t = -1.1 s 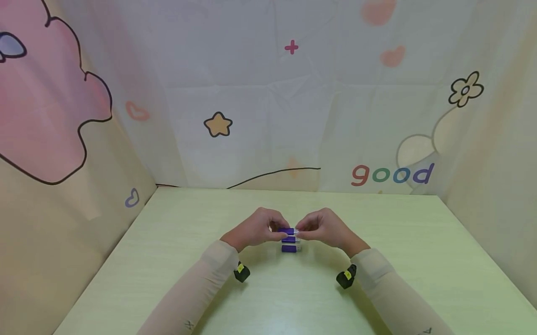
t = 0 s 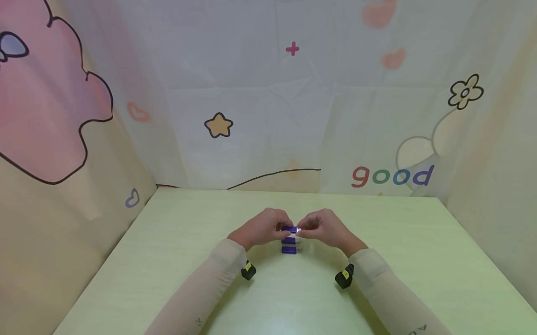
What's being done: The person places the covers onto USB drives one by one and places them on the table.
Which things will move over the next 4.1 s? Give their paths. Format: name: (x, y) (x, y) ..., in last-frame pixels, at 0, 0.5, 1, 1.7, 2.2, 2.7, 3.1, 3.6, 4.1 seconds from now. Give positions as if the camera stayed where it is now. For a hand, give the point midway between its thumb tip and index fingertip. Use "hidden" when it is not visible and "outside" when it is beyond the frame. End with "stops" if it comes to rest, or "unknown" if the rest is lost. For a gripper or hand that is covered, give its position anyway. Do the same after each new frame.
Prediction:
left hand: (292, 230) (291, 226) (289, 228) (289, 229) (288, 229) (289, 229) (288, 228) (288, 229) (283, 221)

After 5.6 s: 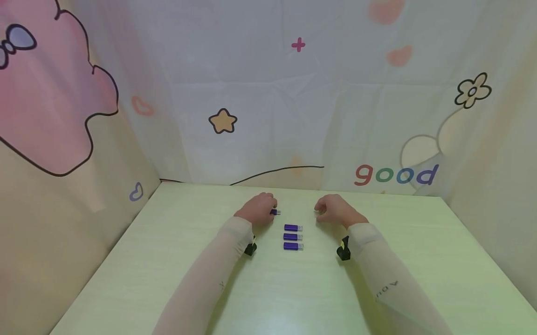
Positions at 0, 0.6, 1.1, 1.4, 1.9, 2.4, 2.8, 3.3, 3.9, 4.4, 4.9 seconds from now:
purple USB drive: (274, 212) (274, 213) (273, 213) (273, 213) (273, 214) (273, 216) (276, 219) (280, 224) (286, 228) stops
clear USB cap: (316, 212) (317, 215) (317, 218) (317, 218) (319, 219) (320, 220) (315, 222) (310, 225) (305, 229) stops
left hand: (274, 210) (274, 211) (272, 212) (272, 212) (274, 213) (273, 215) (277, 219) (281, 224) (286, 227) stops
right hand: (314, 212) (314, 214) (315, 217) (315, 216) (317, 216) (317, 220) (313, 221) (309, 224) (304, 229) stops

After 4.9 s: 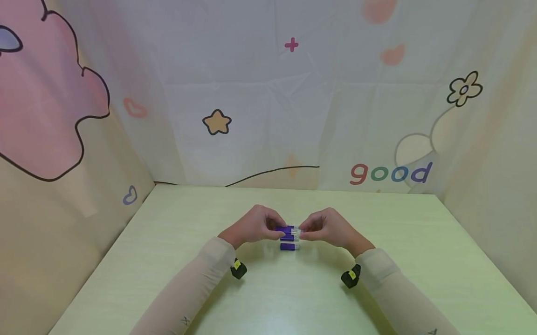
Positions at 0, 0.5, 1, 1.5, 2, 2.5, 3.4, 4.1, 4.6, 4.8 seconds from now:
purple USB drive: (285, 230) (286, 230) (287, 230) (288, 230) (288, 229) (288, 226) (289, 215) (288, 217) stops
clear USB cap: (298, 231) (296, 230) (297, 230) (297, 230) (297, 230) (296, 226) (297, 216) stops
left hand: (286, 229) (287, 229) (288, 229) (289, 230) (290, 229) (289, 227) (288, 215) stops
right hand: (299, 230) (298, 229) (298, 230) (297, 230) (296, 228) (295, 225) (295, 215) stops

